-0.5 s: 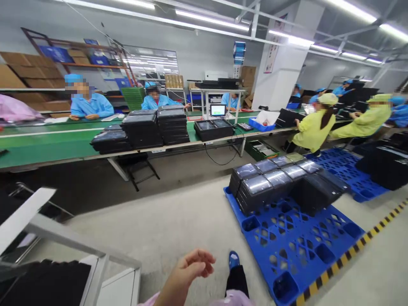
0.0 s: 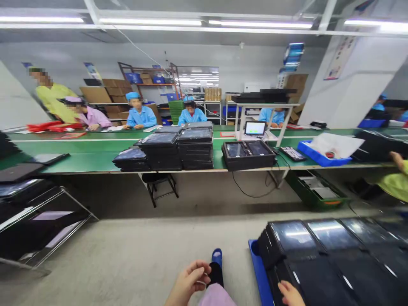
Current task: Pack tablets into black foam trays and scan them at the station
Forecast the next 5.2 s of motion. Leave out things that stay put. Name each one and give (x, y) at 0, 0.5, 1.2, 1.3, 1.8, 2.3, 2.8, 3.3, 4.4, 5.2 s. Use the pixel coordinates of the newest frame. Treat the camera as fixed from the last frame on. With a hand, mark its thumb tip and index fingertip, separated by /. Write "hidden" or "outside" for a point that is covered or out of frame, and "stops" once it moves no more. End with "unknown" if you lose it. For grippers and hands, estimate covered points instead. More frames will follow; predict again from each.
black foam tray with two tablets: (247, 150) (247, 150) (243, 151) (243, 150) (244, 151) (241, 146) (242, 145) (243, 142) stops
left hand: (206, 266)/(207, 269) (208, 176)/(208, 180) (217, 158)/(220, 160) (219, 158)/(223, 158) (220, 154)/(219, 157) (222, 152)/(218, 152) (225, 154)/(223, 155) (224, 153)/(222, 153) stops

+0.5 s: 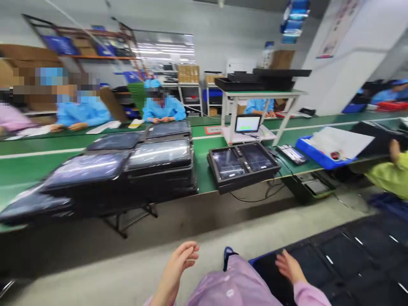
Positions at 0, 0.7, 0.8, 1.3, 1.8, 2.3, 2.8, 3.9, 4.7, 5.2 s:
black foam tray with two tablets: (243, 160) (242, 163) (241, 162) (243, 164) (239, 156) (240, 155) (241, 151) (237, 152) stops
black handheld barcode scanner: hidden (268, 128) (268, 128) (268, 128) (268, 128) (268, 128) (268, 128) (268, 137) (268, 124) (257, 126)
left hand: (195, 244)/(196, 245) (206, 176)/(211, 177) (208, 174)/(215, 174) (210, 171)/(209, 174) (212, 167)/(206, 165) (218, 173)/(214, 172) (216, 172)/(213, 169) (214, 167)/(210, 167) stops
right hand: (280, 238)/(277, 243) (267, 165)/(267, 167) (267, 166)/(267, 168) (270, 165)/(267, 167) (264, 157)/(262, 157) (265, 160)/(262, 161) (266, 155)/(262, 155) (265, 154)/(264, 154) (269, 158)/(268, 156) (261, 160)/(262, 157)

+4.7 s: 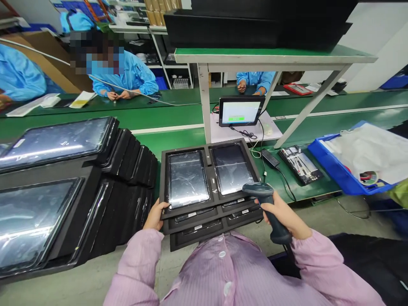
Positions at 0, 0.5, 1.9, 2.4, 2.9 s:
black handheld barcode scanner: (268, 207) (239, 237) (169, 277) (247, 245) (260, 240)
left hand: (169, 205)/(167, 198) (169, 204)/(170, 195) (174, 201)/(175, 190) (170, 204)/(171, 194) (169, 204)/(171, 195)
right hand: (262, 204)/(262, 186) (248, 211)/(251, 196) (197, 241)/(208, 214) (252, 225)/(257, 208) (261, 229)/(263, 207)

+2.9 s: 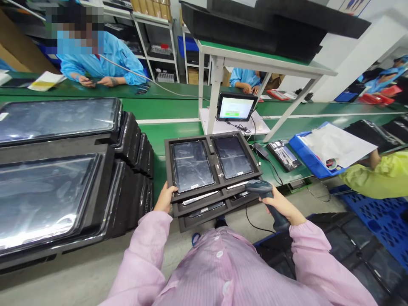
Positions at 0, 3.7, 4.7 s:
black foam tray with two tablets: (214, 162) (224, 176) hidden
black handheld barcode scanner: (268, 201) (271, 163) (268, 165)
left hand: (177, 188)/(176, 181) (182, 198)/(180, 189) unknown
right hand: (263, 200)/(261, 186) (262, 170)/(258, 170) (264, 167)/(272, 164)

